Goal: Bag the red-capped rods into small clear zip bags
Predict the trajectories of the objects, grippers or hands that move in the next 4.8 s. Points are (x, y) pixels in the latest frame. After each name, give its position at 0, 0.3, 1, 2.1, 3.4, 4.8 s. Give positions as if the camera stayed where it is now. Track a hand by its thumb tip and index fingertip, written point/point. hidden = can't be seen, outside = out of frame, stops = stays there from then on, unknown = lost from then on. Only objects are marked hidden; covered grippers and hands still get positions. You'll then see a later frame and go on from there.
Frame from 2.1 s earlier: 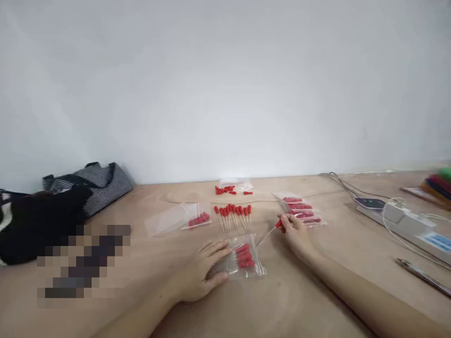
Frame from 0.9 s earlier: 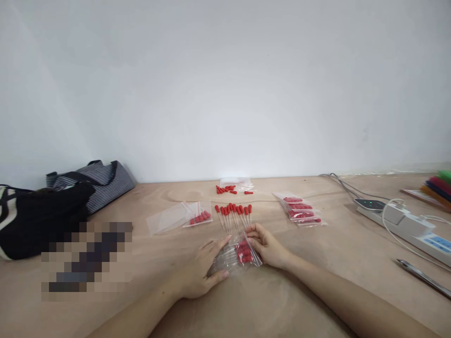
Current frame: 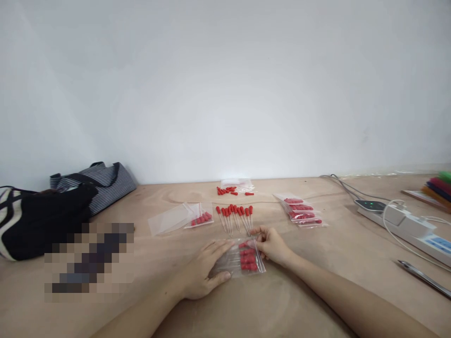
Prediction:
clear zip bag of red-capped rods: (240, 258) (238, 260) (227, 250) (221, 240) (223, 235) (223, 235)
left hand: (227, 275)/(235, 243) (223, 277)/(236, 257) (215, 257)/(231, 255) (215, 265)/(222, 248) (213, 252)/(218, 251) (212, 250)/(219, 247)
right hand: (246, 242)/(250, 236) (258, 244)/(251, 239) (252, 252)/(240, 249) (232, 252)/(232, 250) (240, 255)/(240, 249) (241, 247)/(238, 245)

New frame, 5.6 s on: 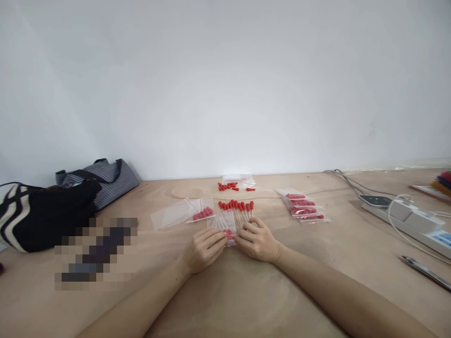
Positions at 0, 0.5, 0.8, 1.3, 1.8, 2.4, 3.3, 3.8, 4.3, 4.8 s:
clear zip bag of red-capped rods: (225, 231) (224, 229) (226, 227) (224, 227) (224, 227) (224, 228) (222, 236) (222, 227) (203, 207) (205, 206)
small clear zip bag: (173, 216) (173, 216) (173, 216) (173, 216) (173, 216) (173, 216) (173, 216) (172, 215) (169, 218) (180, 243)
empty clear zip bag: hidden hidden hidden hidden hidden hidden hidden hidden (159, 221) (161, 242)
left hand: (224, 243)/(230, 242) (230, 242)/(233, 244) (225, 240)/(229, 241) (217, 243)/(223, 241) (222, 240)/(227, 239) (222, 241)/(228, 241) (215, 260)/(221, 262) (192, 221)/(193, 213) (171, 226)/(174, 226) (171, 256)/(171, 259)
right hand: (237, 239)/(238, 241) (236, 240)/(241, 245) (238, 238)/(239, 242) (238, 236)/(237, 240) (235, 238)/(235, 242) (233, 239)/(236, 244) (235, 248)/(230, 246) (243, 231)/(234, 226) (215, 212)/(210, 210) (251, 211)/(246, 205)

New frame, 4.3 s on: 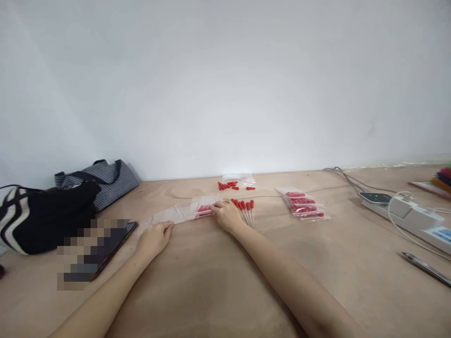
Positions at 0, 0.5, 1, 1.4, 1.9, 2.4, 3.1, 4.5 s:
small clear zip bag: (169, 218) (181, 243) (196, 235) (218, 250) (226, 251) (227, 249) (228, 249) (232, 248)
empty clear zip bag: (159, 222) (162, 243) (182, 235) (192, 238) stops
red-capped rod: (252, 211) (253, 213) (254, 214) (258, 212) (259, 213) (269, 219) (264, 221) (252, 250)
left hand: (172, 226)/(175, 227) (173, 256)/(172, 259) (184, 237)/(185, 236) (251, 276)/(251, 256) (257, 276)/(258, 246) (246, 268)/(244, 233) (246, 267)/(245, 234) (256, 263)/(258, 236)
right hand: (216, 212)/(211, 209) (252, 210)/(246, 205) (258, 209)/(249, 205) (261, 207)/(256, 206) (260, 206)/(260, 207) (270, 208)/(273, 203) (267, 211)/(271, 206) (258, 246)/(267, 244)

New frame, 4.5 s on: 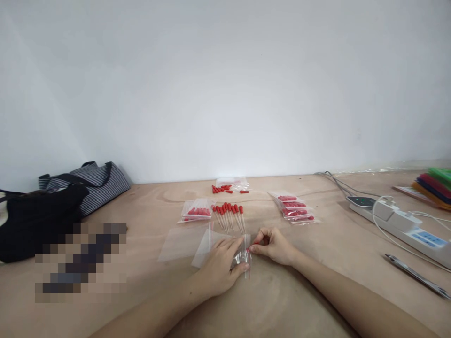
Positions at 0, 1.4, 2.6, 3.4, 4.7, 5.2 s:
small clear zip bag: (223, 253) (234, 256) stops
red-capped rod: (242, 218) (242, 218) (266, 233) (244, 256) hidden hidden
red-capped rod: (238, 216) (238, 216) (238, 216) (238, 216) (262, 218) (261, 228)
left hand: (247, 268)/(249, 240) (230, 273)/(240, 254) (229, 272)/(239, 250) stops
right hand: (249, 251)/(258, 249) (250, 232)/(252, 232) (273, 214)/(276, 221) (257, 254)/(257, 255) (264, 200)/(263, 206) (270, 211)/(273, 216)

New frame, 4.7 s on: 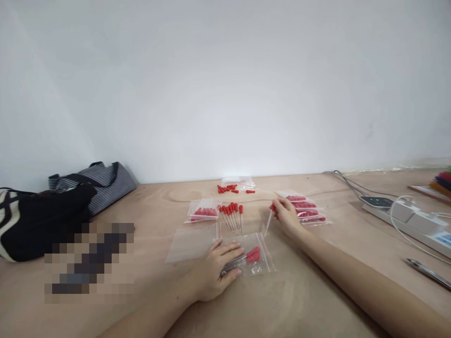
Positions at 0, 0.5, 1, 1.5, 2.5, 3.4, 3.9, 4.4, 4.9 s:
red-capped rod: (270, 218) (270, 229) (248, 246) (242, 252) (242, 251) hidden hidden hidden hidden
red-capped rod: (241, 218) (241, 218) (241, 218) (241, 218) (277, 229) (250, 250) hidden hidden hidden
right hand: (272, 200)/(271, 206) (279, 211)/(282, 216) (258, 239)/(259, 238) (259, 231)/(263, 239) (286, 210)/(289, 213) (257, 248)/(256, 249) (254, 245)/(251, 250) (253, 237)/(256, 236) (233, 205)/(235, 207)

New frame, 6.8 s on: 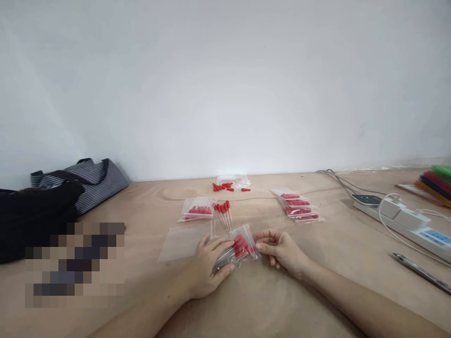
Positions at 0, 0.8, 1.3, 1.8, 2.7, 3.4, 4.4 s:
small clear zip bag: (235, 249) (235, 256) (262, 282) (262, 227) (248, 221) (245, 223) (248, 222)
left hand: (230, 266)/(237, 245) (233, 272)/(239, 248) (258, 309)/(272, 280) (257, 242)/(261, 237) (248, 240)/(248, 234) (250, 237)/(253, 241) (239, 230)/(235, 238)
right hand: (256, 244)/(257, 240) (248, 275)/(253, 261) (286, 261)/(276, 257) (273, 234)/(279, 228) (263, 232)/(265, 238) (260, 237)/(262, 245) (270, 232)/(272, 241)

